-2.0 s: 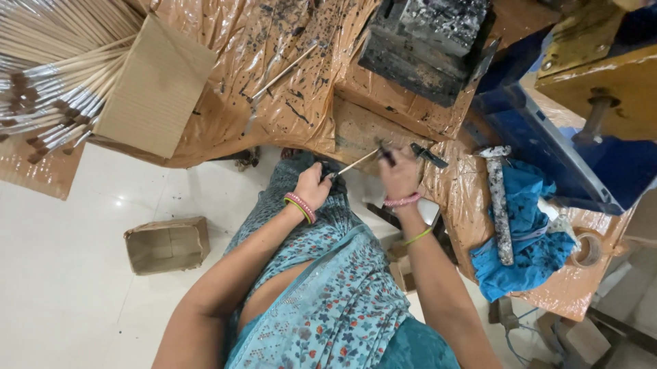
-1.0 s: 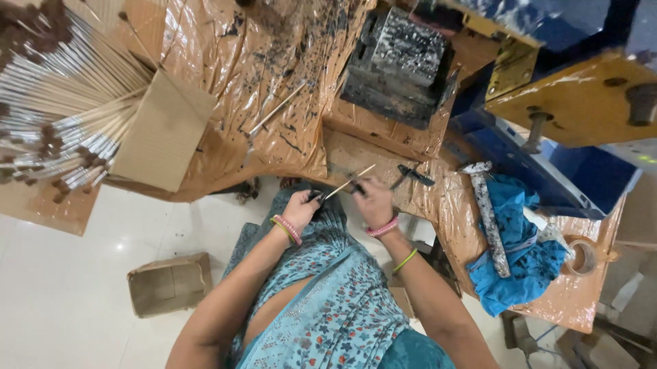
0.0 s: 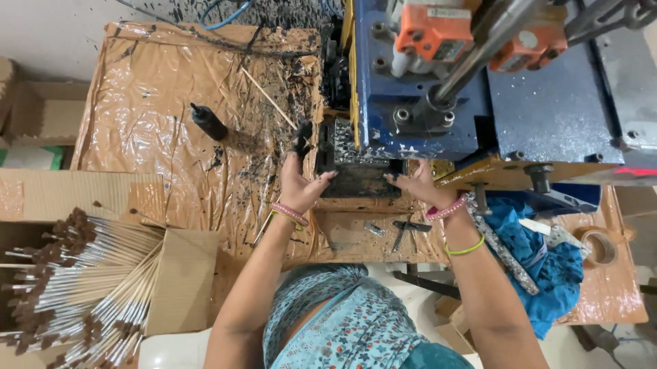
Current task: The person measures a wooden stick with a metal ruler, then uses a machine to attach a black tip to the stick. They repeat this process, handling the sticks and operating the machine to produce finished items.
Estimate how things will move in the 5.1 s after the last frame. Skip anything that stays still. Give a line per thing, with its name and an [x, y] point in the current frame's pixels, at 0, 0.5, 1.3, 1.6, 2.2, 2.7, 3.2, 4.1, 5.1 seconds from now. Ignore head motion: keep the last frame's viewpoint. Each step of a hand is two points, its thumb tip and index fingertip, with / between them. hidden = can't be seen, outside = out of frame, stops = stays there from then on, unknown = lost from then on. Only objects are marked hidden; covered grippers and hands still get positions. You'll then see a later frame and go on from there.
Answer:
wooden-handled paintbrush: [275, 107] [285, 97] [286, 101] [288, 104] [292, 103] [290, 103] [292, 104] [368, 218] [299, 188]
left hand: [330, 170]/[306, 138] [336, 171]/[317, 138] [337, 171]/[317, 130] [338, 171]/[316, 130] [337, 171]/[319, 135] [337, 172]/[319, 135] [337, 171]/[321, 143] [320, 237]/[324, 225] [260, 214]/[265, 211]
right hand: [394, 178]/[408, 148] [389, 183]/[390, 170] [391, 174]/[394, 161] [378, 148]/[382, 131] [379, 138]/[379, 124] [376, 140]/[377, 125] [375, 138]/[377, 121] [411, 214]/[409, 205] [566, 195]/[561, 179]

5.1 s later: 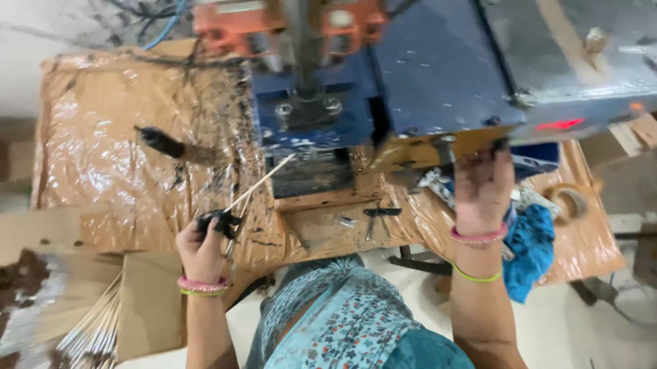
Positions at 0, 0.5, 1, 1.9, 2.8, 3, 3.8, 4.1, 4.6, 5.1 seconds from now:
wooden-handled paintbrush: [253, 189] [291, 194] [280, 204] [274, 149] [277, 146] [273, 146] [286, 151] [289, 150] [281, 148] [281, 141]
left hand: [216, 220]/[221, 216] [232, 208]/[238, 208] [234, 206]/[239, 208] [233, 154]/[241, 159] [244, 144]/[248, 152] [248, 148]/[251, 155] [243, 153]/[248, 159] [246, 153]/[250, 157] [246, 152]/[251, 157] [243, 147]/[246, 152]
right hand: [505, 154]/[501, 140] [345, 212]/[346, 179] [333, 212]/[336, 196] [327, 152]/[319, 145] [345, 171]/[345, 165] [338, 170]/[336, 154] [343, 169]/[336, 147] [346, 170]/[338, 146] [341, 168]/[338, 152] [333, 147]/[326, 132]

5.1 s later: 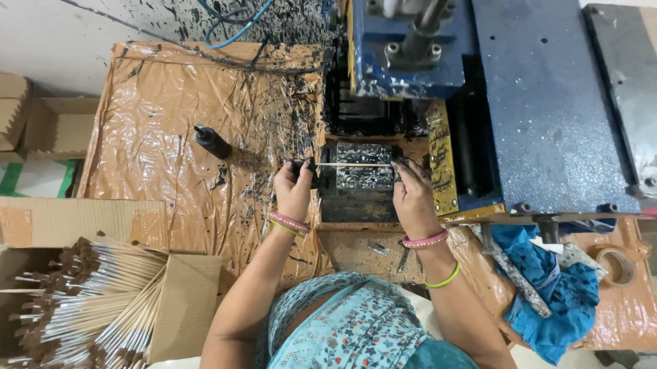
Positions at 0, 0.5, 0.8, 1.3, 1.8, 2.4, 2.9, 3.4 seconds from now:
wooden-handled paintbrush: [349, 165] [355, 168] [349, 166] [349, 165] [356, 166] [342, 166] [348, 160] [302, 193]
left hand: [307, 165]/[310, 170] [314, 165]/[318, 168] [313, 165]/[317, 166] [314, 164]/[318, 167] [315, 165]/[315, 174] [317, 163]/[316, 174] [303, 163]/[309, 167] [257, 210]/[263, 206]
right hand: [403, 179]/[398, 163] [404, 194]/[405, 163] [402, 195]/[399, 180] [405, 193]/[402, 185] [408, 193]/[403, 164] [406, 189]/[407, 170] [402, 199]/[407, 177] [563, 226]/[552, 211]

